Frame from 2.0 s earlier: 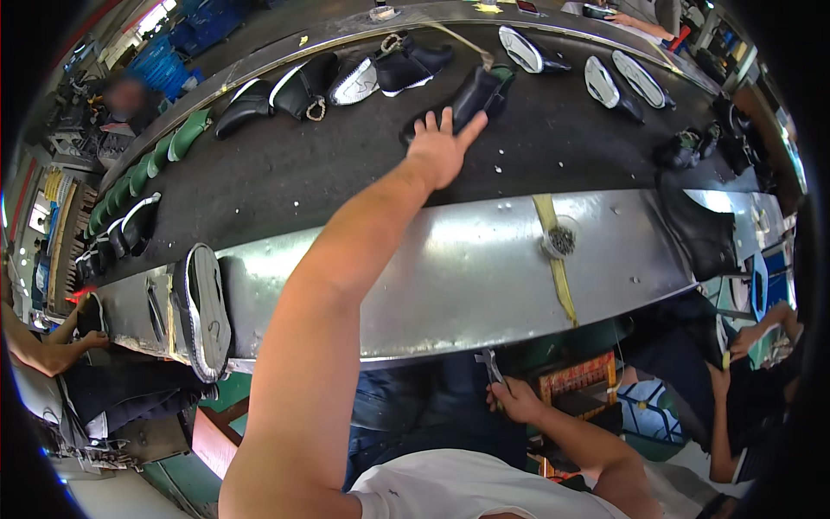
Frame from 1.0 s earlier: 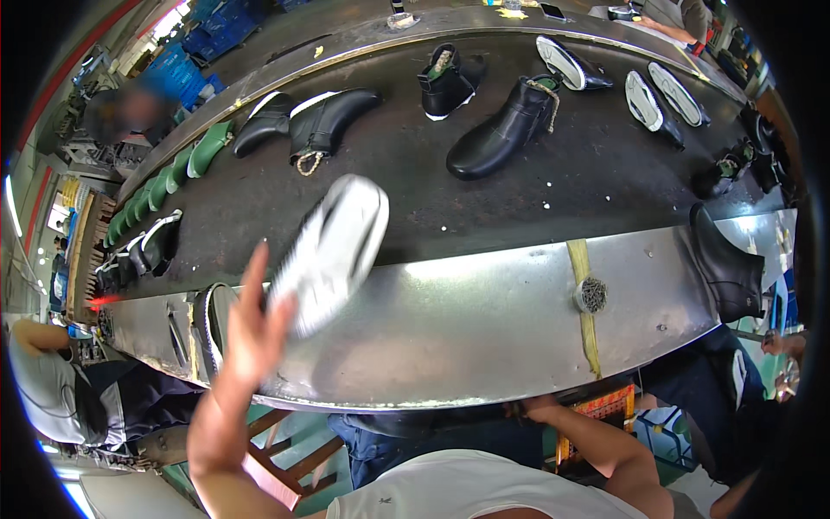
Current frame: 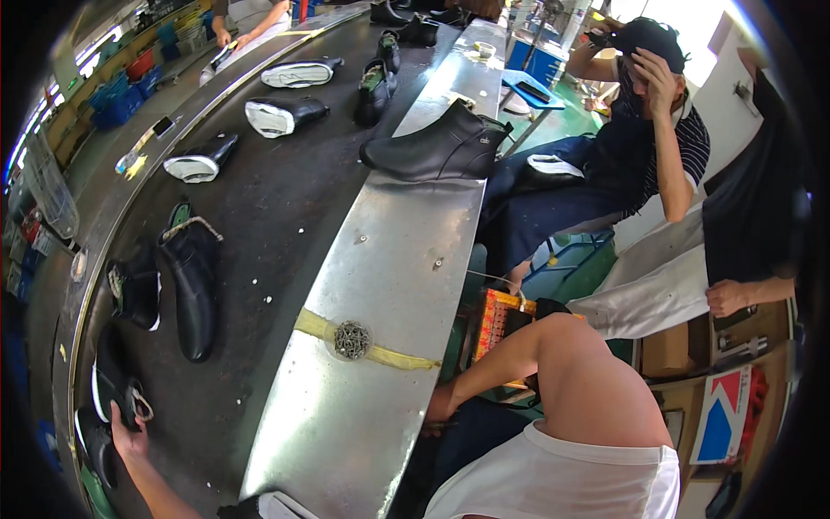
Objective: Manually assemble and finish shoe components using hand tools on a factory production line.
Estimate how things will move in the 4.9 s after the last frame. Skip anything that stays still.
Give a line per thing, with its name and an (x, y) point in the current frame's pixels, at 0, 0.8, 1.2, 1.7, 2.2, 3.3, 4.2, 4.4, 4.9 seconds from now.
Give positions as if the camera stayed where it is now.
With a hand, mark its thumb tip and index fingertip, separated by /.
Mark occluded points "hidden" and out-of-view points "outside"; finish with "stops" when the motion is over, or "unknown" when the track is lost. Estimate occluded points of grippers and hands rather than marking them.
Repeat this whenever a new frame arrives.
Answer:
metal lasting pliers: hidden (448, 418) (444, 423) (450, 428) (443, 432) outside outside outside outside
black boot with white insole: (114, 379) outside outside stops
black boot with white insole: outside outside outside outside (470, 487) outside outside outside outside
left hand: (111, 400)/(122, 400) outside outside outside (484, 489)/(433, 491) outside outside outside outside
right hand: (411, 428)/(416, 434) (458, 421)/(466, 426) (457, 424)/(463, 429) (463, 441)/(465, 439) (459, 455)/(457, 436) outside outside/(464, 517) outside/(471, 514) outside/(445, 515)

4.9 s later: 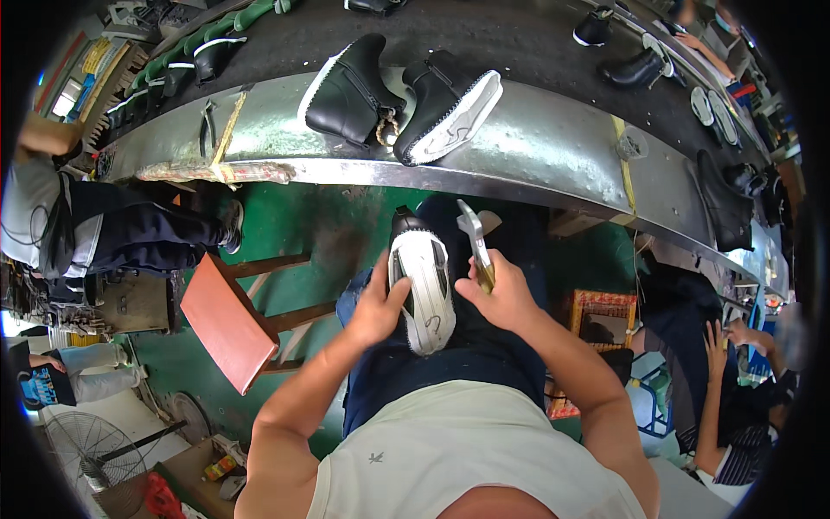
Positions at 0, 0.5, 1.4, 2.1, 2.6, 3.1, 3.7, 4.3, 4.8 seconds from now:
metal lasting pliers: (477, 244) (477, 268) (511, 309) (491, 309) (510, 282) (516, 265) (529, 293) (549, 309) (525, 303)
black boot with white insole: (421, 283) (439, 289) (494, 290) (489, 279) (494, 284) (495, 286) (496, 285) (479, 287) (501, 285)
left hand: (407, 282)/(387, 248) (420, 323)/(408, 269) (483, 332)/(455, 281) (454, 271)/(453, 271) (476, 287)/(466, 260) (492, 299)/(496, 269) (481, 326)/(461, 274) (507, 229)/(494, 234) (474, 271)/(481, 265)
right hand: (452, 286)/(472, 268) (463, 306)/(463, 285) (535, 327)/(530, 301) (501, 334)/(508, 325) (522, 301)/(526, 289) (521, 271)/(529, 276) (532, 311)/(530, 326) (540, 339)/(537, 330) (540, 329)/(538, 303)

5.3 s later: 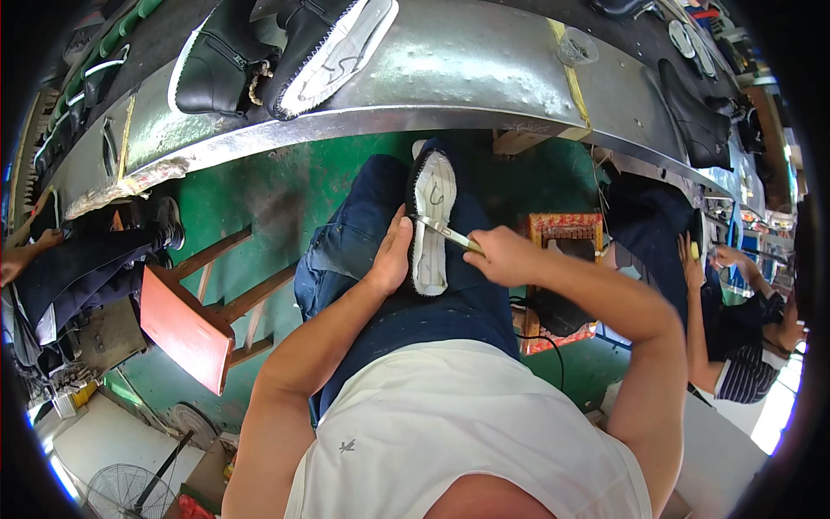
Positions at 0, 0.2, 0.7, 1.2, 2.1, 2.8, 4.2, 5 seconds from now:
metal lasting pliers: (451, 235) (454, 245) (465, 218) (468, 228) (467, 189) (460, 224) (483, 233) (471, 233)
black boot with white insole: (329, 54) (329, 54) (329, 54) (329, 54) (329, 54) (329, 54) (329, 54) (312, 48)
black boot with white insole: (431, 221) (438, 214) (441, 215) (449, 214) (456, 218) (448, 221) outside outside
left hand: (406, 217)/(407, 204) (425, 219)/(407, 193) (431, 223)/(404, 188) (434, 228)/(411, 186) (442, 228)/(450, 194) (437, 258)/(409, 200) outside outside
right hand: (466, 261)/(479, 256) (455, 268)/(462, 263) (475, 242)/(480, 236) (470, 257)/(463, 254) (478, 203)/(485, 222) (473, 247)/(483, 251) (495, 233)/(477, 254) (483, 236)/(465, 253)

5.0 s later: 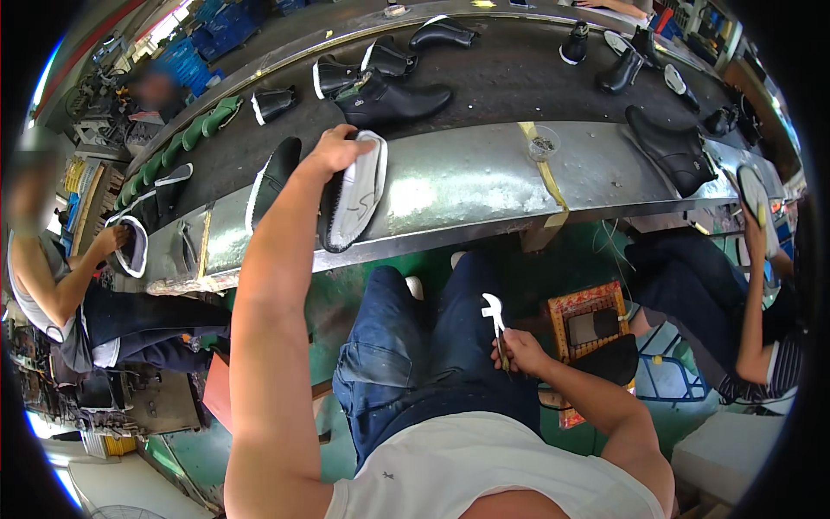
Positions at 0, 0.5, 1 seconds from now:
metal lasting pliers: (498, 327) (510, 318) (469, 333)
black boot with white insole: (351, 191) (423, 333) (438, 344)
left hand: (373, 145)/(353, 128) (422, 325)/(394, 278) (429, 317)/(424, 290)
right hand: (508, 328)/(495, 346) (507, 347)/(503, 346) (478, 361)/(470, 358)

